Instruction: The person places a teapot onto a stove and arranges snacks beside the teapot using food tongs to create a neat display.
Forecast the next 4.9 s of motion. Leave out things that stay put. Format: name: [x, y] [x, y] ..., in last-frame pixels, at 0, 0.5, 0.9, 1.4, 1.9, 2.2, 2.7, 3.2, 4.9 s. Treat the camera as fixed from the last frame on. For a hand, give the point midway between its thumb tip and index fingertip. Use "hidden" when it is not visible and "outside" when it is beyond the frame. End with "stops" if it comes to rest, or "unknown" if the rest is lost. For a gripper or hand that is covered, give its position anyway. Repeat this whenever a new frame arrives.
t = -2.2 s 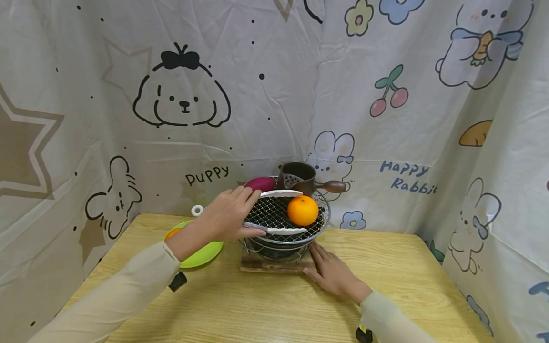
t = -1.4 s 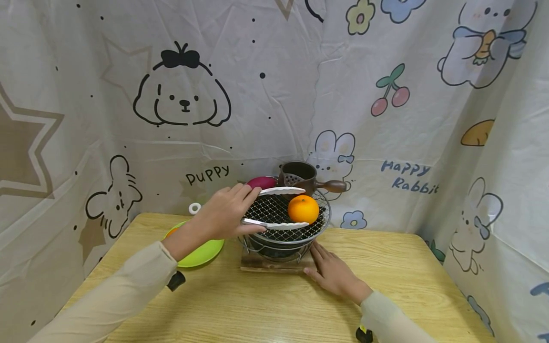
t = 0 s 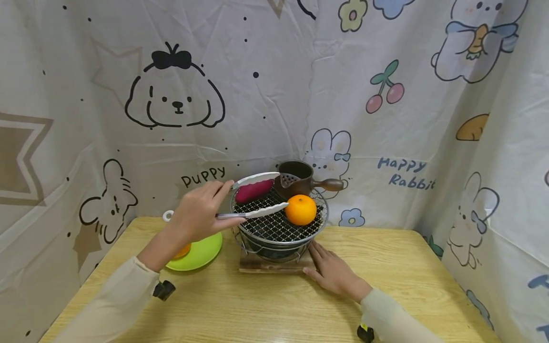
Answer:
white-tipped metal food tongs: [246, 215] [231, 217] [219, 220] [203, 220] [189, 224] [179, 227] [168, 238] [161, 245] [159, 257]
left hand: [238, 200] [222, 203] [211, 207] [196, 207] [184, 212] [172, 216] [164, 225] [159, 233] [155, 248]

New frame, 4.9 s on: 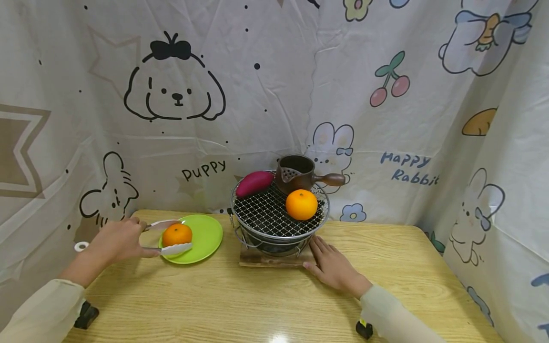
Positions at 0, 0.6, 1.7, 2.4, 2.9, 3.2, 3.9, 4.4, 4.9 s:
white-tipped metal food tongs: [160, 251] [160, 250] [163, 241] [164, 243] [165, 240] [168, 237] [171, 222] [178, 214] [189, 210]
orange tangerine: [178, 236] [177, 237] [181, 226] [183, 227] [184, 224] [187, 219] [193, 201] [200, 192] [214, 187]
left hand: [155, 242] [155, 242] [159, 233] [160, 233] [159, 231] [162, 225] [163, 212] [168, 206] [179, 201]

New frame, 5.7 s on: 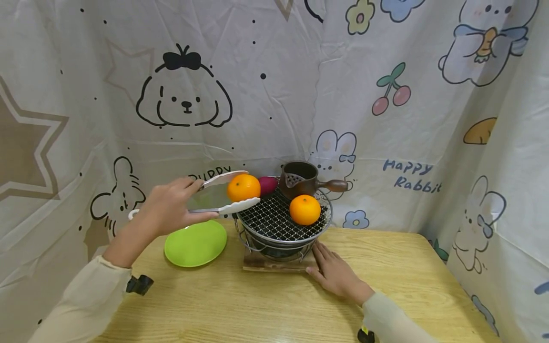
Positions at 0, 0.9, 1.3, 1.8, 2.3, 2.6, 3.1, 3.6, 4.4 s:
white-tipped metal food tongs: [219, 211] [238, 215] [243, 217] [246, 218] stops
orange tangerine: [244, 189] [263, 196] [267, 199] [271, 201] stops
left hand: [212, 199] [231, 203] [237, 205] [239, 205] stops

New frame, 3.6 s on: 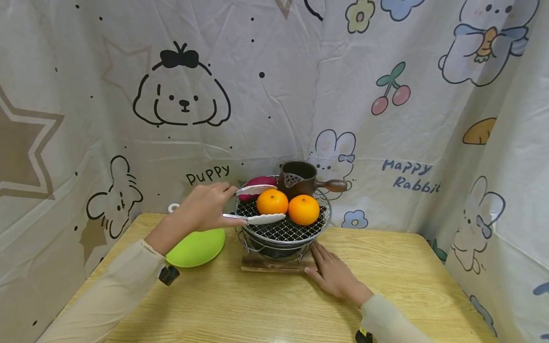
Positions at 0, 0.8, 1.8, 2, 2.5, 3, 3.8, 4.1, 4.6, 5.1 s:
white-tipped metal food tongs: [248, 220] [247, 222] [247, 223] [246, 224] [242, 225] [230, 226] [220, 225] [216, 226] [205, 237] [193, 256]
left hand: [241, 205] [240, 207] [240, 209] [239, 209] [233, 207] [223, 208] [211, 207] [209, 208] [199, 219] [193, 236]

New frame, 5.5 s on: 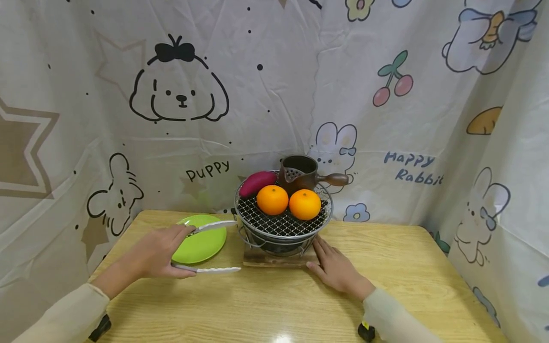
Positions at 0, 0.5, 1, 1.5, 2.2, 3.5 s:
white-tipped metal food tongs: [197, 270] [197, 284] [200, 295] stops
left hand: [198, 249] [198, 263] [200, 275] stops

